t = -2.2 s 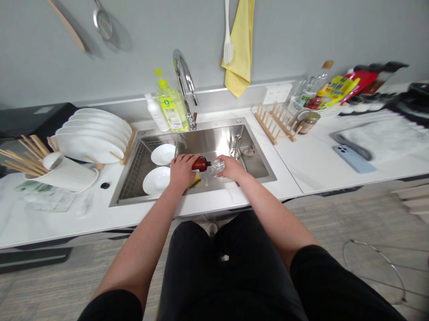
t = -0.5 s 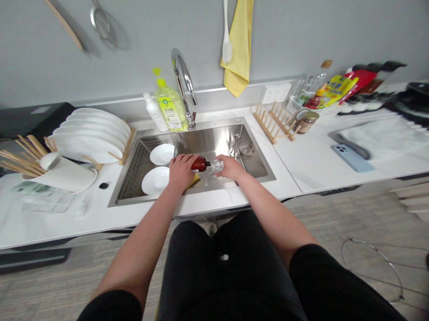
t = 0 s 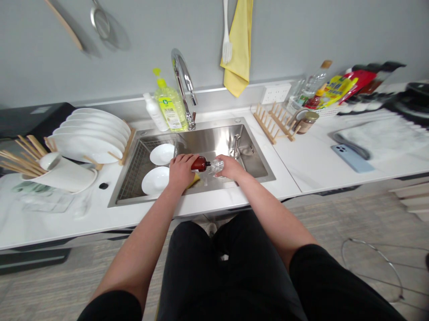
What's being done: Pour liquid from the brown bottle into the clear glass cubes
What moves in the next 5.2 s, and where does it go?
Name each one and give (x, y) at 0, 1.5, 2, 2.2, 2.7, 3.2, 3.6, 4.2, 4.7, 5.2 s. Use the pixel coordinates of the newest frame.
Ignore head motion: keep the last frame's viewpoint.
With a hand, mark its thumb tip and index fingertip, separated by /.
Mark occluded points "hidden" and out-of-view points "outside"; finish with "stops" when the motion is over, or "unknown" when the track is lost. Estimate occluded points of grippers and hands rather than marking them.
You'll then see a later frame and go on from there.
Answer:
brown bottle: (197, 164) (198, 163) (190, 159) (182, 171) (178, 193) (184, 200) (184, 201) stops
clear glass cube bottle: (217, 167) (218, 166) (214, 163) (214, 162) (218, 163) (233, 177) (243, 192) (244, 219) (242, 225) (238, 232)
left hand: (191, 171)/(198, 156) (193, 171)/(197, 155) (199, 168)/(186, 152) (195, 178)/(177, 162) (193, 201)/(178, 183) (195, 210)/(184, 188) (195, 215)/(179, 183) (109, 204)/(105, 199) (90, 208)/(62, 208) unknown
right hand: (216, 176)/(215, 161) (215, 175)/(215, 160) (212, 171)/(214, 156) (212, 171)/(214, 154) (214, 171)/(218, 153) (230, 188)/(234, 166) (239, 208)/(244, 178) (238, 241)/(246, 201) (237, 248)/(242, 204) (233, 256)/(237, 210)

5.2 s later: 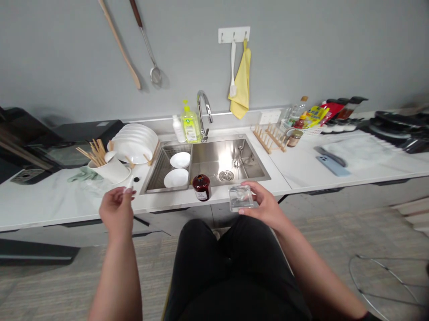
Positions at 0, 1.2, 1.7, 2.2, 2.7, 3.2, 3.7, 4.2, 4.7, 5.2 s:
clear glass cube bottle: (241, 198) (246, 236) (244, 240) (243, 235) (246, 241) (245, 239) (263, 199) (281, 161) (285, 152) (282, 154)
white pump cap: hidden (244, 233) (244, 237) (240, 226) (242, 229) (242, 224) (265, 193) (285, 155) (288, 147) (285, 149)
right hand: (238, 211)/(241, 186) (240, 253)/(242, 219) (241, 264)/(242, 222) (239, 257)/(242, 217) (242, 265)/(244, 221) (242, 260)/(241, 218) (259, 208)/(266, 190) (276, 160)/(290, 157) (275, 154)/(295, 151) (238, 179)/(243, 183)

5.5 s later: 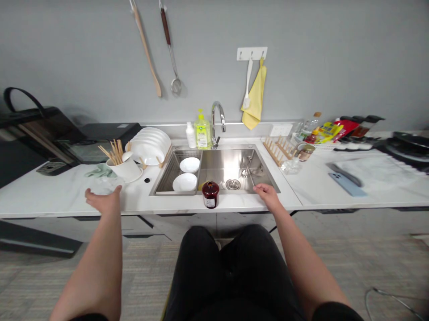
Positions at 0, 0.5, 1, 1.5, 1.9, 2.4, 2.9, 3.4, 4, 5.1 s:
clear glass cube bottle: (108, 186) (108, 193) (221, 231) (235, 242) (236, 232) (237, 236) (231, 239) (236, 235) (237, 234) (240, 227)
white pump cap: hidden (100, 192) (219, 225) (234, 233) (238, 233) (240, 233) (229, 236) (224, 228) (218, 224) (203, 223)
left hand: (119, 181)/(105, 184) (122, 191)/(105, 195) (224, 244)/(214, 219) (237, 243)/(231, 211) (249, 246)/(236, 208) (243, 243)/(236, 208) (244, 248)/(235, 210) (230, 234)/(220, 208) (223, 229)/(214, 213) (206, 230)/(198, 222)
right hand: (252, 187)/(256, 193) (254, 186)/(257, 192) (229, 257)/(223, 221) (243, 266)/(234, 229) (240, 262)/(237, 226) (239, 262)/(239, 226) (235, 267)/(233, 227) (233, 258)/(236, 225) (235, 258)/(238, 226) (238, 245)/(242, 219)

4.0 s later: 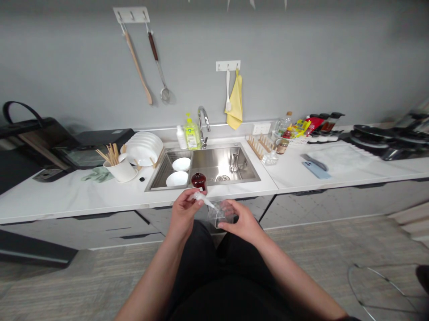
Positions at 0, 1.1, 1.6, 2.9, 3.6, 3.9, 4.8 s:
brown bottle: (199, 183) (199, 183) (199, 183) (199, 183) (195, 183) (191, 170) (204, 161)
clear glass cube bottle: (222, 214) (224, 208) (230, 201) (237, 196) (239, 200) (235, 178) (220, 167)
white pump cap: (201, 198) (190, 201) (123, 194) (134, 187) stops
left hand: (204, 200)/(198, 191) (192, 205)/(186, 202) (127, 192)/(124, 196) (181, 190)/(171, 181) (202, 186)/(193, 178) (198, 176)/(191, 166) (208, 168)/(203, 158)
right hand: (217, 226)/(220, 204) (220, 218)/(225, 199) (229, 206)/(232, 193) (236, 205)/(239, 193) (238, 207)/(241, 193) (234, 185)/(236, 173) (218, 172)/(220, 165)

